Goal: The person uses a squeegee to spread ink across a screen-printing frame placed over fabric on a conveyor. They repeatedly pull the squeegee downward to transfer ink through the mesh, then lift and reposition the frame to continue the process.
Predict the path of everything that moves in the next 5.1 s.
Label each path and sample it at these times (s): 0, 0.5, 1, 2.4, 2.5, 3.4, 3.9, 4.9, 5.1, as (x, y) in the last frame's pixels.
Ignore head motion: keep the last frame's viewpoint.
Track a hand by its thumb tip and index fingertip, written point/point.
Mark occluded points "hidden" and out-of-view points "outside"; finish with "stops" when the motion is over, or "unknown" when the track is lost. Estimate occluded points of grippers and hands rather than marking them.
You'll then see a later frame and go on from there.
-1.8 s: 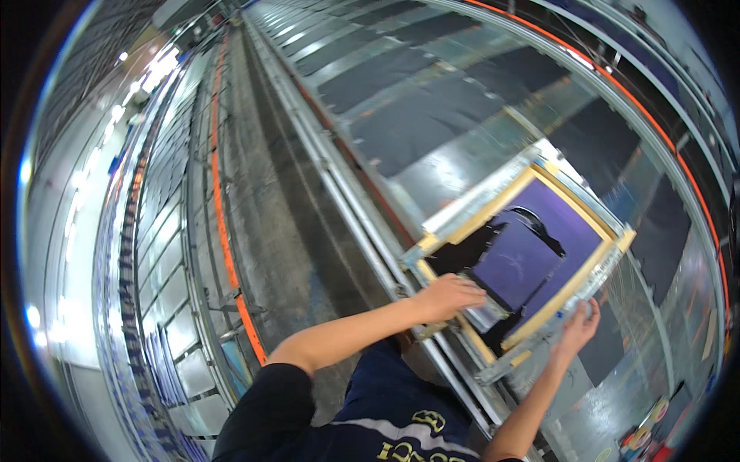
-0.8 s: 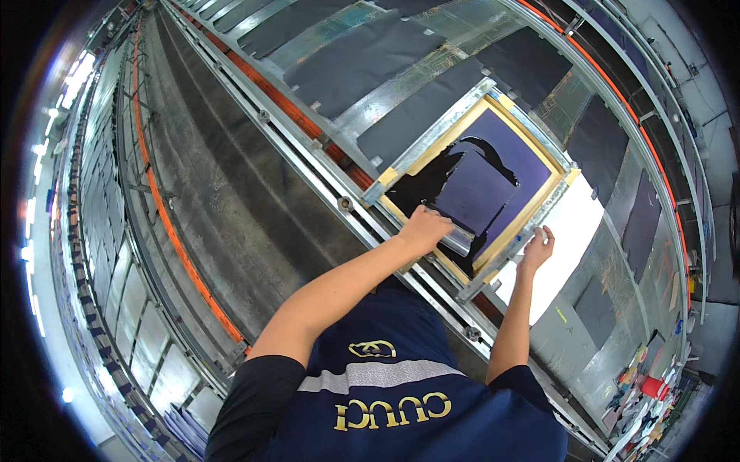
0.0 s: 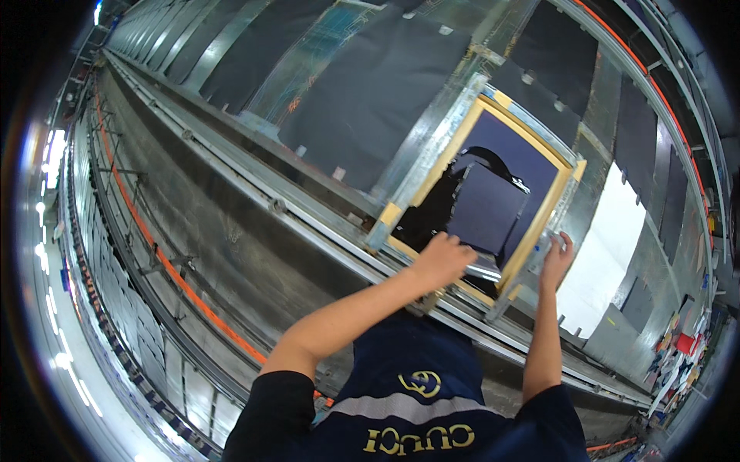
yellow-edged screen-printing frame: (481, 202) (508, 213) (515, 226) (476, 199) (479, 199) (485, 204) (484, 198) (482, 199) (472, 183)
metal-handled squeegee: (474, 263) (470, 260) (470, 265) (447, 232) (449, 234) (469, 233) (465, 237) (458, 256) (450, 247)
left hand: (457, 273)/(468, 259) (479, 278)/(478, 272) (481, 282)/(478, 276) (439, 236)/(441, 223) (440, 239)/(441, 226) (452, 231)/(474, 229) (450, 234)/(472, 235) (440, 261)/(462, 254) (430, 252)/(452, 241)
right hand: (554, 238)/(558, 232) (586, 251)/(578, 258) (589, 255)/(581, 266) (554, 229)/(552, 224) (554, 230)/(552, 225) (556, 235)/(553, 231) (555, 235)/(552, 230) (557, 226)/(554, 221) (565, 209)/(560, 204)

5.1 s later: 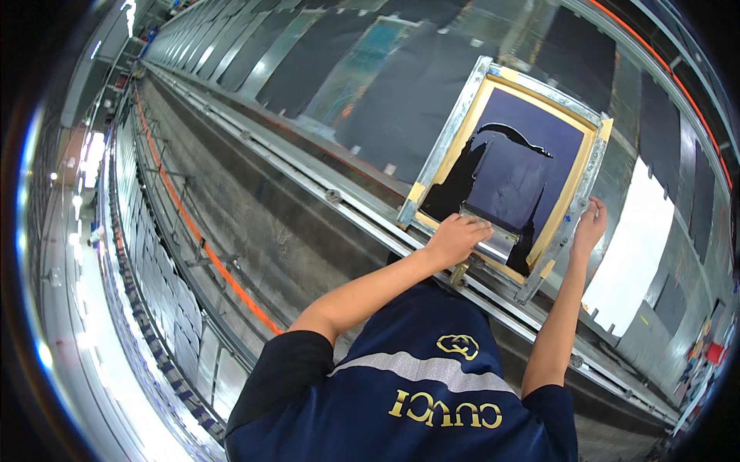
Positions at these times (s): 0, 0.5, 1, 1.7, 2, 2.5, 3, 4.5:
yellow-edged screen-printing frame: (506, 179) (416, 131) (410, 130) (413, 132) (416, 132) (415, 132) (412, 131) (306, 84)
metal-handled squeegee: (488, 237) (394, 179) (374, 169) (417, 119) (389, 161) (406, 139) (423, 110) (275, 128)
left hand: (470, 241)/(490, 231) (380, 185)/(397, 176) (361, 175)/(378, 165) (405, 120)/(418, 117) (378, 160)/(393, 157) (396, 135)/(409, 136) (414, 107)/(425, 106) (267, 137)/(277, 125)
right hand: (592, 202)/(587, 198) (504, 157)/(502, 155) (493, 150)/(493, 148) (490, 152)/(488, 152) (491, 154)/(490, 154) (490, 155)/(488, 154) (487, 154)/(485, 153) (359, 89)/(362, 90)

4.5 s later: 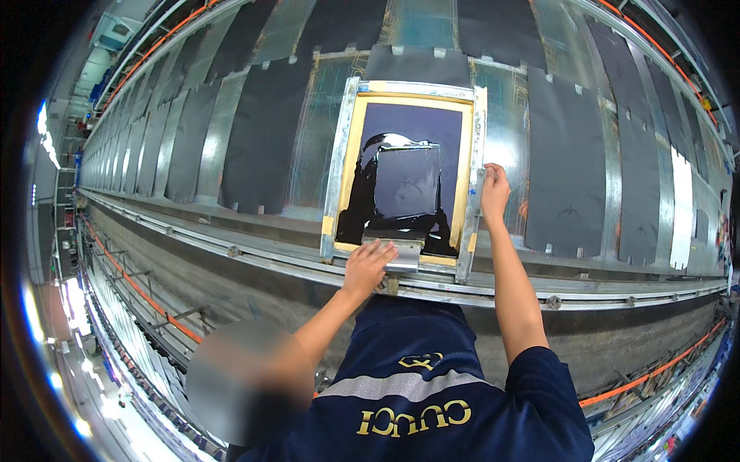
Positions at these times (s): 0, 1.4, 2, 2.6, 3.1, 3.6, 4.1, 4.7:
yellow-edged screen-printing frame: (406, 177) (408, 176) (408, 176) (349, 164) (258, 166) (266, 168) stops
metal-handled squeegee: (391, 253) (401, 207) (409, 180) (353, 222) (254, 212) (258, 174) (255, 202) (257, 198)
left hand: (382, 267)/(398, 249) (390, 208)/(404, 204) (398, 180)/(409, 175) (343, 237)/(357, 217) (249, 226)/(255, 209) (251, 180)/(258, 171) (251, 203)/(257, 198) (251, 201)/(259, 195)
right hand: (491, 169)/(488, 168) (492, 172)/(490, 171) (491, 173)/(488, 171) (440, 142)/(441, 139) (318, 152)/(320, 151) stops

